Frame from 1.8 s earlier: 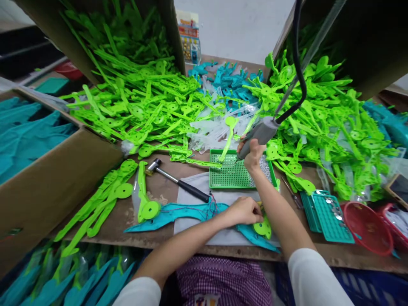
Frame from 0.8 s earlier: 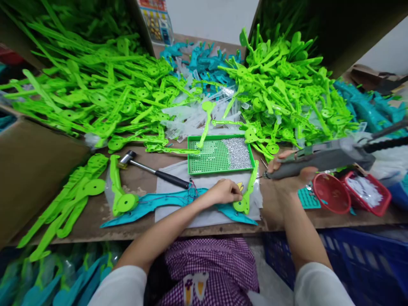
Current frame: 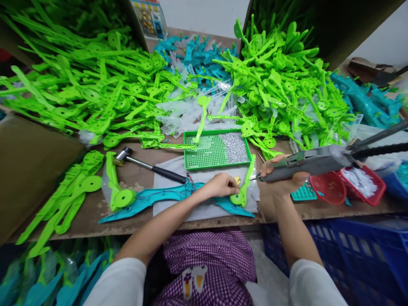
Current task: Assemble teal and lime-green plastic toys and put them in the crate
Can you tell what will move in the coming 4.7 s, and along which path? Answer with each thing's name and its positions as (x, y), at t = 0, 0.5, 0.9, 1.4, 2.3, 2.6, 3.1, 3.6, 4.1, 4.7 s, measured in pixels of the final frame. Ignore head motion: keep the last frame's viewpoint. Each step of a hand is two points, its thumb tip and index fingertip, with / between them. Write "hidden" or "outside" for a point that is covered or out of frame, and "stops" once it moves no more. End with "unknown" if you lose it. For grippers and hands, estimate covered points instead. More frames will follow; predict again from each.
grey electric screwdriver: (307, 164) (294, 164) (232, 113) (232, 110) (305, 193) (305, 198) (295, 199) (290, 208) (267, 146) (230, 143)
teal toy body with green arms: (180, 194) (180, 194) (180, 194) (177, 194) (178, 196) (178, 197) (178, 197) (179, 197) (174, 203) (174, 203)
left hand: (237, 192)/(239, 191) (237, 193)/(239, 191) (238, 193)/(239, 192) (238, 193)/(239, 193) (237, 192)/(240, 192) (237, 193)/(239, 192) (238, 192)/(239, 192) (239, 193)/(241, 192) (215, 185)/(228, 184) (183, 181)/(193, 183)
right hand: (306, 175)/(272, 163) (294, 176)/(268, 167) (230, 118)/(221, 122) (220, 110)/(211, 117) (307, 213)/(265, 190) (299, 217)/(264, 193) (290, 218)/(261, 195) (287, 225)/(260, 202) (249, 179)/(247, 174) (210, 176)/(213, 163)

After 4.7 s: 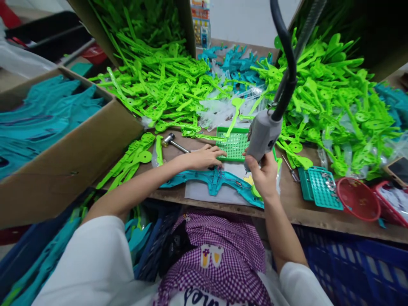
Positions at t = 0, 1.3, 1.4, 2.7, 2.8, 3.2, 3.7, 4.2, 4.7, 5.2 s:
grey electric screwdriver: (261, 138) (195, 97) stops
left hand: (213, 166)/(221, 169) (223, 184)/(220, 179) (221, 182)/(218, 182) (222, 192)/(225, 191) (220, 190)/(224, 189) (227, 173)/(222, 176) (223, 180)/(222, 182) (225, 181)/(226, 184) (223, 185)/(224, 186) (223, 185)/(223, 186)
right hand: (246, 158)/(248, 149) (213, 199)/(214, 191) (218, 198)/(216, 191) (209, 178)/(204, 184) (208, 175)/(201, 181) (216, 188)/(217, 182) (231, 170)/(231, 176) (234, 178)/(225, 172) (230, 177)/(223, 174) (227, 173)/(225, 175)

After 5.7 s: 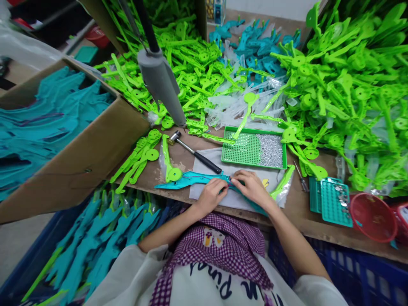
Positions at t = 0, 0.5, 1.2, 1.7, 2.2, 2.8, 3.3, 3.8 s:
right hand: (230, 181)/(229, 181) (229, 181)/(231, 181) (234, 183)/(230, 181) (238, 171)/(234, 170) (246, 196)/(245, 192) (245, 192)/(243, 192) (247, 208)/(242, 194) (248, 207)/(245, 192)

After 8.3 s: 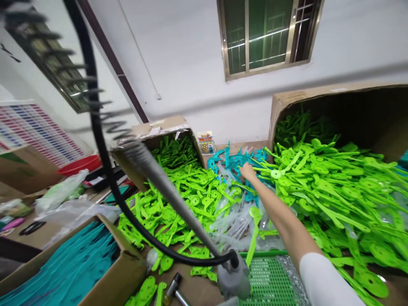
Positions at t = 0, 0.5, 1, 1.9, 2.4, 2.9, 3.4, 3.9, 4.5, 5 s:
teal toy cover shell: hidden (244, 188) (256, 229) (289, 243) (341, 226) outside outside outside outside outside
teal toy shell half: hidden hidden (213, 240) (211, 265) stops
teal toy shell half: hidden hidden (234, 182) (251, 204) stops
right hand: (240, 171)/(244, 169) (250, 190)/(252, 186) (271, 237)/(273, 231) (291, 295)/(282, 264) outside outside outside outside outside outside

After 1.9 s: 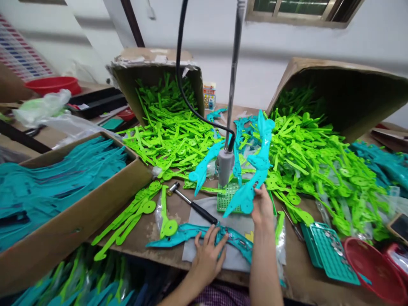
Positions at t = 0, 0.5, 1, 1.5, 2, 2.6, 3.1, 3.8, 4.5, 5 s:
teal toy body with green arms: (214, 235) (212, 234) (209, 232) (208, 237) (210, 237) (212, 241) (212, 243) (215, 246) (212, 238) (213, 238)
teal toy cover shell: (260, 166) (295, 156) (239, 223) (220, 226) (219, 228) (218, 231) (217, 234) (219, 238) (210, 233) (211, 233)
left hand: (224, 247)/(229, 235) (225, 249)/(230, 236) (227, 250)/(229, 234) (227, 252)/(229, 240) (227, 253)/(228, 235) (226, 253)/(226, 239) (224, 257)/(222, 249) (176, 259)/(178, 249) (169, 244)/(169, 242) (167, 242)/(166, 244)
right hand: (252, 187)/(251, 177) (273, 231)/(265, 214) (265, 253)/(258, 228) (242, 235)/(233, 216) (237, 234)/(231, 213) (235, 241)/(231, 224) (234, 245)/(236, 236) (237, 251)/(239, 237) (191, 246)/(185, 232) (192, 245)/(186, 233)

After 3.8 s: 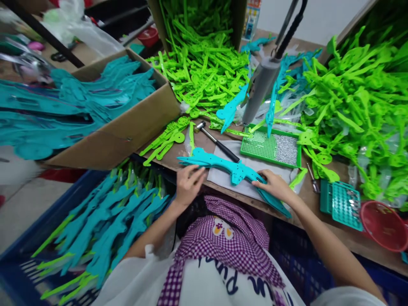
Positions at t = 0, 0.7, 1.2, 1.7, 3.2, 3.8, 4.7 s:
teal toy body with green arms: (233, 177) (231, 171) (232, 171) (232, 173) (239, 175) stops
teal toy cover shell: (237, 172) (231, 165) (232, 166) (232, 168) (243, 170) stops
left hand: (202, 175)/(204, 170) (196, 167)/(195, 166) (193, 165)/(193, 167) (187, 168)/(183, 162) (225, 170)/(227, 163) (230, 172)/(234, 164) (235, 171)/(237, 166)
right hand: (253, 182)/(256, 175) (215, 170)/(209, 160) (215, 170)/(210, 161) (221, 172)/(210, 163) (262, 188)/(256, 176) (263, 185)/(260, 174) (253, 179)/(249, 170)

